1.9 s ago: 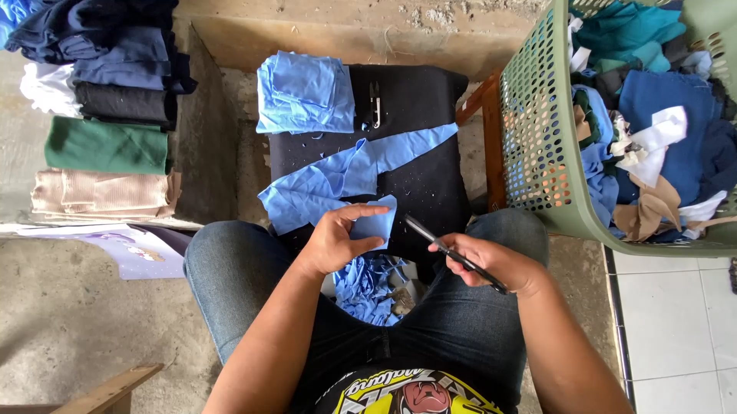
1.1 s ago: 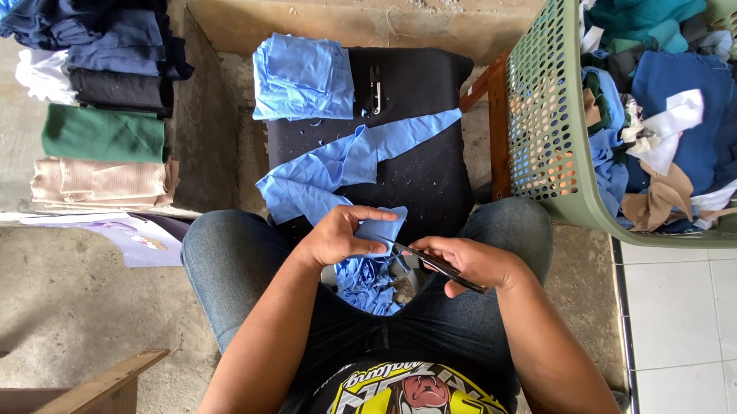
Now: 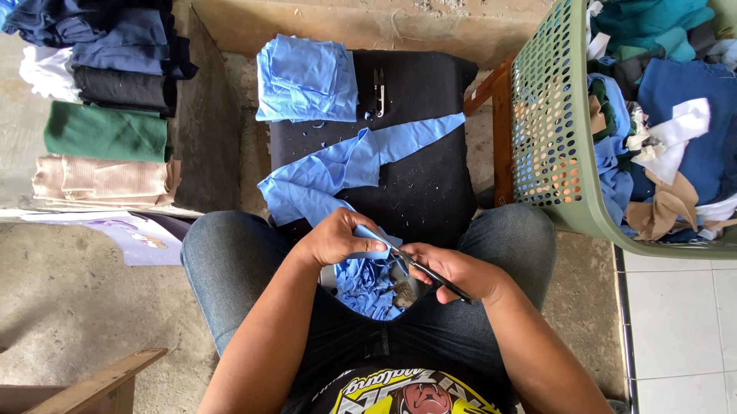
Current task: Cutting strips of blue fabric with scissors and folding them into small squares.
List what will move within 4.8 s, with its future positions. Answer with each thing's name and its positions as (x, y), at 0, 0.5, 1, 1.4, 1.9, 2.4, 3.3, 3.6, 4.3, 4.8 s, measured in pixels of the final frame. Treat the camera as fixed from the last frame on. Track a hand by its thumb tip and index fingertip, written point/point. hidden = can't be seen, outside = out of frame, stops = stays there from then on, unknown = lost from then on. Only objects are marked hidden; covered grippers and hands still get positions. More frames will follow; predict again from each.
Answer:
right hand: (441, 303)/(399, 253) (439, 299)/(401, 278) (440, 309)/(395, 275) (443, 295)/(392, 280) (447, 294)/(397, 287) (451, 302)/(393, 280) (451, 303)/(393, 280) (445, 300)/(396, 283) (410, 304)/(403, 290) (404, 297)/(403, 292)

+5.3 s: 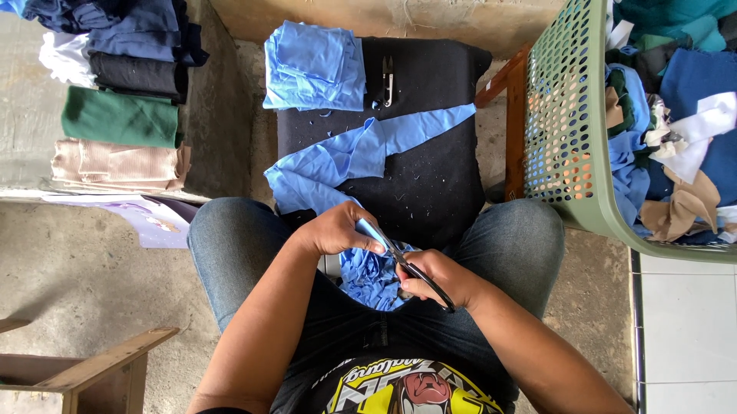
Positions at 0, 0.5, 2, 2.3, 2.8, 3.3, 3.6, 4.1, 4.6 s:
black-handled scissors: (404, 262) (404, 263) (422, 220) (417, 228) (422, 216) (430, 202) (436, 197) (439, 203) (448, 202)
short light blue fabric strip: (368, 231) (368, 232) (381, 246) (382, 239) (371, 225) (382, 231) (386, 227) (385, 223) (384, 215)
left hand: (386, 254)/(383, 245) (384, 256)/(380, 247) (392, 266)/(400, 246) (390, 254)/(399, 231) (380, 217)/(386, 212) (386, 212)/(390, 217) (394, 224)/(393, 216) (385, 212)/(389, 208) (393, 242)/(388, 220)
right hand: (399, 286)/(404, 289) (396, 286)/(404, 291) (396, 265)/(409, 233) (403, 250)/(409, 239) (400, 245)/(419, 241) (401, 223)/(417, 219) (404, 219)/(422, 216) (408, 218)/(424, 216) (412, 213)/(430, 214)

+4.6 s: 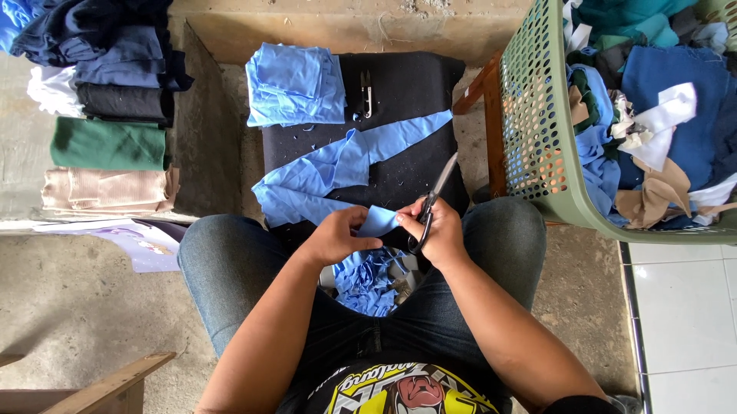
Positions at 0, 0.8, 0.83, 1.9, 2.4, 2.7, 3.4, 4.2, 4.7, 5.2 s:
black-handled scissors: (431, 202) (466, 190) (467, 190) (407, 221) (398, 219) (413, 223) (414, 212) (413, 203) (414, 200) (410, 210)
short light blue fabric strip: (371, 220) (380, 212) (381, 212) (364, 229) (371, 224) (373, 222) (374, 220) (376, 223) (379, 216) (382, 232)
left hand: (381, 245)/(375, 224) (360, 227)/(362, 224) (362, 230)/(359, 234) (362, 218)/(366, 200) (363, 224)/(367, 210) (371, 221)/(375, 218) (356, 206)/(365, 203) (356, 199)/(369, 194) (360, 201)/(373, 194) (362, 209)/(376, 205)
right hand: (398, 216)/(414, 215) (433, 193)/(448, 195) (434, 192)/(449, 195) (375, 239)/(394, 234) (386, 230)/(399, 228) (382, 232)/(395, 213) (382, 230)/(404, 217) (384, 232)/(397, 217) (383, 226)/(400, 212) (378, 241)/(390, 225)

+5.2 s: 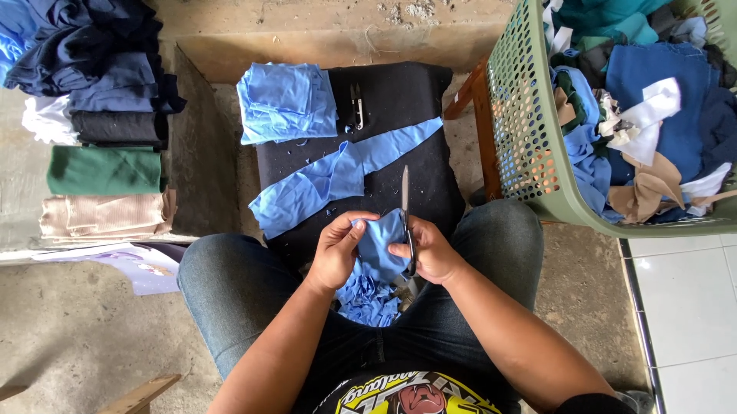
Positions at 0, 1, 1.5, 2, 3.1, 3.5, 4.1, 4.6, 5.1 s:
black-handled scissors: (407, 220) (424, 217) (413, 221) (400, 220) (407, 216) (407, 213) (416, 203) (415, 198) (397, 208)
short light blue fabric strip: (380, 243) (378, 235) (376, 228) (372, 230) (374, 235) (371, 238) (374, 238) (335, 172) (285, 80)
left hand: (359, 221)/(372, 217) (374, 235)/(355, 190) (368, 232)/(375, 220) (368, 234)/(371, 221) (358, 232)/(368, 228) (363, 228)/(363, 213) (370, 229)/(369, 220) (326, 176)/(321, 157) (271, 92)/(258, 69)
right hand: (376, 252)/(387, 235) (394, 225)/(409, 225) (388, 234)/(402, 228) (383, 238)/(393, 222) (389, 231)/(403, 224) (388, 237)/(402, 223) (391, 234)/(406, 217) (393, 214)/(406, 211) (384, 224)/(394, 221)

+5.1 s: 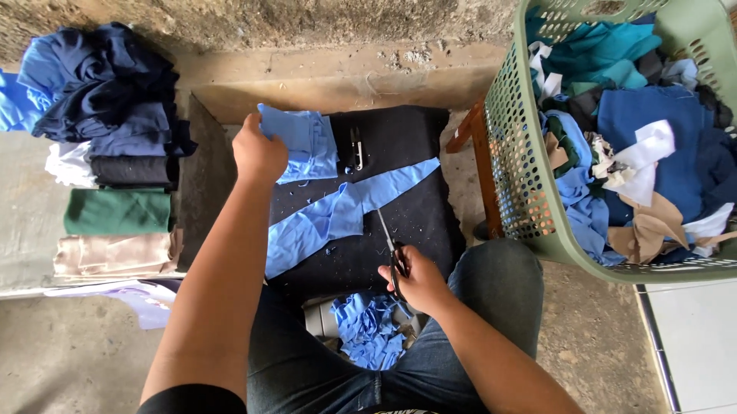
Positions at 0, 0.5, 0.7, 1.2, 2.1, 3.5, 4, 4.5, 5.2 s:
black-handled scissors: (393, 252) (392, 250) (394, 243) (414, 236) (427, 237) (392, 274) (385, 293) stops
long tapered light blue fabric strip: (340, 212) (340, 212) (340, 212) (345, 229) (296, 256) (270, 261) (253, 268) (245, 273) (240, 276)
left hand: (273, 140)/(262, 120) (318, 168)/(297, 132) (337, 207)/(326, 203) (354, 248)/(350, 243) (387, 300)/(380, 250) (343, 273)/(339, 250) (335, 275)/(334, 250) stops
right hand: (379, 268)/(391, 264) (376, 267)/(386, 265) (383, 261)/(390, 262) (394, 249)/(400, 251) (399, 252)/(413, 249) (384, 293)/(383, 288) (376, 318)/(407, 312) (375, 322)/(402, 316) (375, 319)/(397, 317)

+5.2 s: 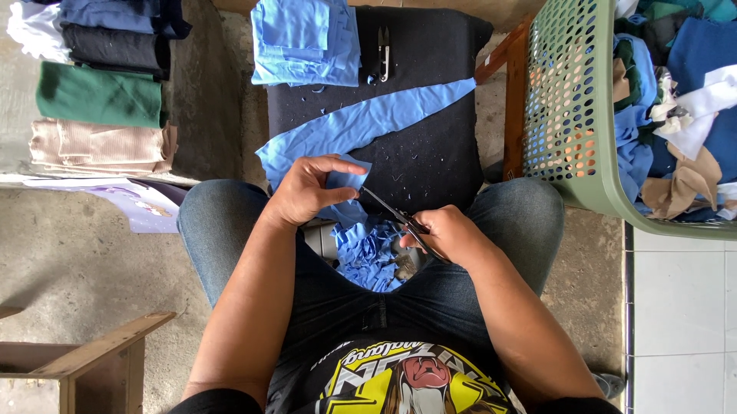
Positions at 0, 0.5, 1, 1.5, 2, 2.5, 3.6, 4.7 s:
black-handled scissors: (405, 221) (408, 218) (434, 187) (459, 179) (484, 171) (471, 173) (421, 199) (420, 224)
left hand: (358, 197)/(364, 169) (353, 196)/(359, 165) (373, 217)/(380, 171) (390, 226)/(413, 182) (394, 237)/(407, 177) (402, 223)/(404, 178) (358, 182)/(360, 157) (367, 212)/(384, 174)
right hand: (394, 244)/(416, 244) (395, 239)/(414, 239) (413, 207)/(408, 198) (414, 201)/(425, 187) (437, 179)/(451, 170) (428, 184)/(443, 172) (412, 224)/(416, 223) (409, 253)/(416, 225)

